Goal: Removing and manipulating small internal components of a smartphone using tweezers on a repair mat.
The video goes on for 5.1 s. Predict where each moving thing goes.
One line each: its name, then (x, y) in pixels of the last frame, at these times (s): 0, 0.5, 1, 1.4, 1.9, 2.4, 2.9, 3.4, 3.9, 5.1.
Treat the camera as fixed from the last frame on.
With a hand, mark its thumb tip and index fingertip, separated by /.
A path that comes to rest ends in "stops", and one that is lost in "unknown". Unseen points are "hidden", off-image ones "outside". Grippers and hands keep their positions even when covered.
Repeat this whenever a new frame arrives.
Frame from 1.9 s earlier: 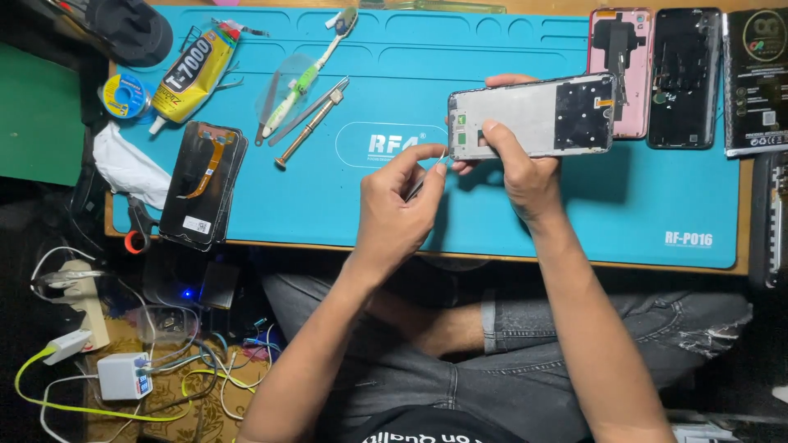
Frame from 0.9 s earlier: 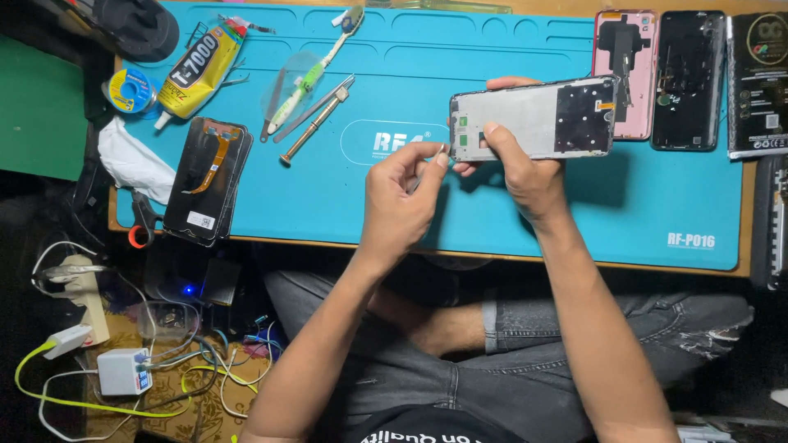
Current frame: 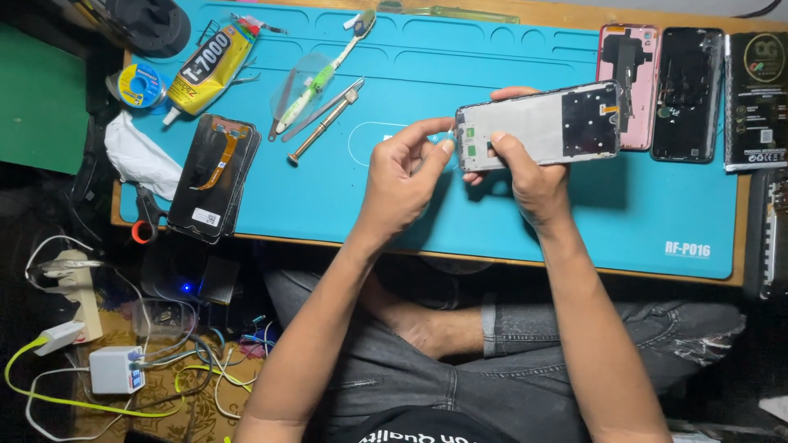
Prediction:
silver and black smartphone frame: (538, 127) (539, 127) (557, 124) (563, 121) (564, 128) (566, 132) (563, 135) (564, 125) (563, 127) (558, 127)
curved metal tweezers: (426, 158) (426, 153) (436, 161) (443, 165) (441, 165) (443, 163) (440, 164) (443, 166) stops
left hand: (446, 148)/(456, 126) (442, 143)/(456, 134) (454, 153)/(467, 143) (459, 167)/(471, 146) (460, 164)/(473, 143) (460, 164)/(473, 140) (459, 161)/(473, 145) (461, 165)/(475, 144) (463, 167)/(476, 156) (465, 172)/(480, 160)
right hand: (499, 131)/(495, 92) (500, 143)/(496, 101) (541, 114)/(506, 104) (574, 107)/(520, 102) (557, 125)/(521, 104) (558, 131)/(525, 106) (552, 136)/(522, 109) (574, 119)/(534, 87) (585, 117)/(544, 92) (586, 111)/(562, 78)

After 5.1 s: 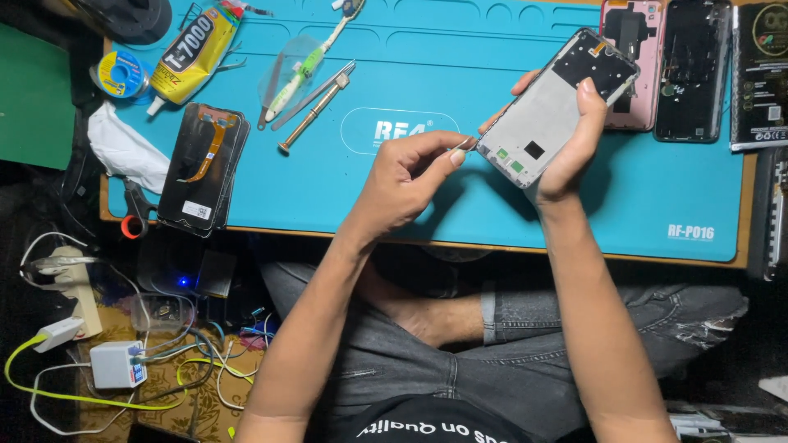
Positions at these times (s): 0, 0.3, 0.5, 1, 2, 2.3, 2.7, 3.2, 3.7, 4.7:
silver and black smartphone frame: (557, 108) (559, 109) (559, 109) (562, 114) (558, 119) (548, 125) (558, 118) (548, 119) (558, 115) (561, 126)
curved metal tweezers: (440, 158) (441, 159) (442, 158) (433, 150) (441, 148) (450, 161) (432, 150) (410, 130) (402, 131) (435, 160)
left hand: (459, 159)/(475, 146) (461, 164)/(474, 149) (460, 162)/(475, 147) (469, 156)/(467, 153) (454, 153)/(456, 161) (465, 165)/(451, 162) (445, 156)/(449, 159) (434, 129)/(436, 144) (416, 130)/(413, 148) (454, 150)/(461, 133)
right hand: (587, 90)/(561, 54) (588, 91)/(562, 55) (594, 93)/(552, 66) (582, 104)/(564, 57) (564, 119)/(539, 80) (548, 130)/(524, 88) (578, 112)/(537, 80) (572, 110)/(526, 80) (587, 111)/(546, 74) (551, 127)/(537, 90)

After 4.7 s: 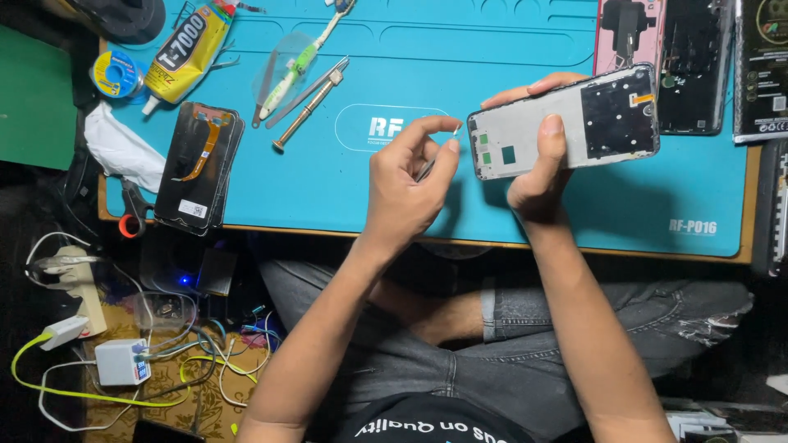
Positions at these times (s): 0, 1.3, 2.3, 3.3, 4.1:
silver and black smartphone frame: (563, 124) (571, 132) (585, 144) (579, 141) (561, 134)
curved metal tweezers: (433, 160) (446, 179) (448, 183) (396, 142) (398, 146)
left hand: (453, 149)/(460, 131) (467, 168)/(469, 143) (470, 176)/(479, 155) (413, 140)/(428, 139) (402, 148)/(430, 150)
right hand: (552, 126)/(538, 87) (564, 128)/(563, 82) (561, 137)/(591, 93) (560, 126)/(579, 89) (550, 124)/(559, 86)

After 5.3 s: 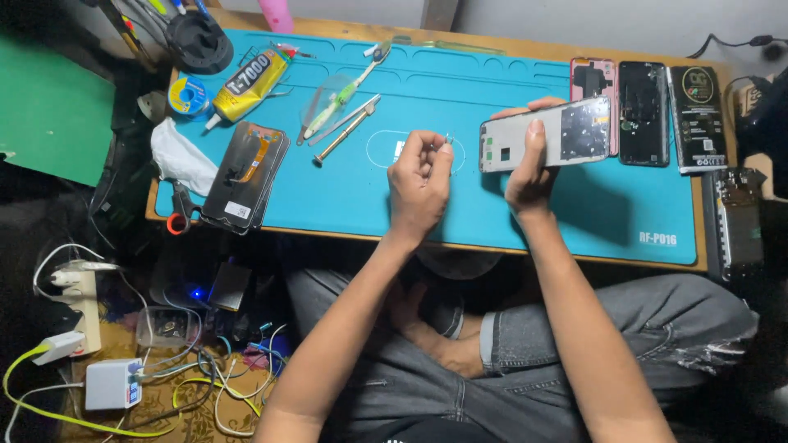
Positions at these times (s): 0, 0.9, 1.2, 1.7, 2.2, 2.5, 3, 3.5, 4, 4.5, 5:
silver and black smartphone frame: (545, 137) (542, 112) (541, 113) (549, 110) (557, 125) (558, 124) (564, 118) (565, 122) (564, 122) (560, 126) (559, 115)
curved metal tweezers: (436, 154) (448, 151) (449, 159) (449, 162) (457, 163) (459, 161) (459, 167) (459, 168) (462, 164) (460, 166) (450, 161)
left hand: (445, 150)/(446, 150) (459, 142)/(463, 129) (463, 148)/(468, 131) (464, 149)/(472, 131) (470, 156)/(480, 137) (470, 154)/(480, 138) (473, 159)/(474, 132) (473, 160)/(481, 141) (477, 158)/(487, 144) (474, 160)/(485, 142) (466, 149)/(473, 148)
right hand: (540, 120)/(530, 108) (522, 114)/(531, 80) (514, 107)/(519, 91) (548, 98)/(526, 85) (534, 111)/(543, 92) (538, 110)/(550, 92) (551, 104)/(556, 89) (548, 104)/(562, 92) (548, 104)/(565, 91) (544, 121)/(513, 104) (563, 97)/(548, 84)

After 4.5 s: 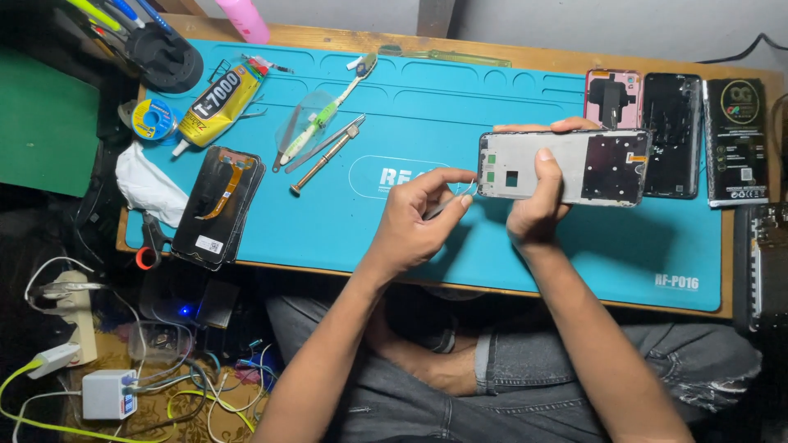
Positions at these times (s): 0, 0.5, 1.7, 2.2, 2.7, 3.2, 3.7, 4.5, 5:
silver and black smartphone frame: (561, 167) (562, 153) (531, 147) stops
left hand: (463, 198)/(475, 180) (452, 191)/(460, 189) (453, 208)/(460, 193) (458, 212)/(472, 194) (460, 207)/(470, 200) (460, 210)/(470, 203) (462, 212)/(472, 201) (460, 206)/(466, 203) (462, 212)/(472, 196)
right hand: (543, 160)/(509, 137) (566, 135)/(551, 115) (591, 127)/(529, 87) (592, 130)/(529, 89) (590, 133)/(528, 92) (585, 126)/(545, 83) (587, 128)/(531, 85) (580, 133)/(524, 95) (581, 127)/(532, 84)

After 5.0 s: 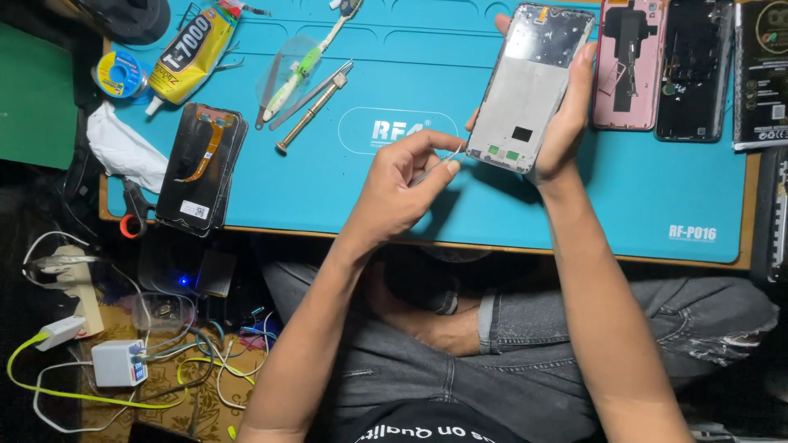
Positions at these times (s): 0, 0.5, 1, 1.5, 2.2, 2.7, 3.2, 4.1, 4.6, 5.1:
silver and black smartphone frame: (529, 90) (522, 91) (520, 97) (523, 92) (528, 94) (520, 97) (515, 101) (510, 104) (511, 103) (529, 92)
left hand: (454, 170)/(465, 151) (454, 170)/(465, 154) (457, 176)/(469, 163) (452, 175)/(466, 153) (451, 165)/(463, 149) (454, 158)/(460, 163) (454, 153)/(451, 170) (452, 150)/(455, 132) (457, 151)/(462, 131) (457, 167)/(466, 152)
right hand: (591, 58)/(532, 8) (579, 53)/(519, 12) (574, 56)/(514, 22) (581, 54)/(520, 26) (590, 71)/(547, 30) (581, 72)/(522, 46) (571, 71)/(508, 34) (561, 69)/(499, 34) (563, 65)/(504, 30) (590, 62)/(550, 18)

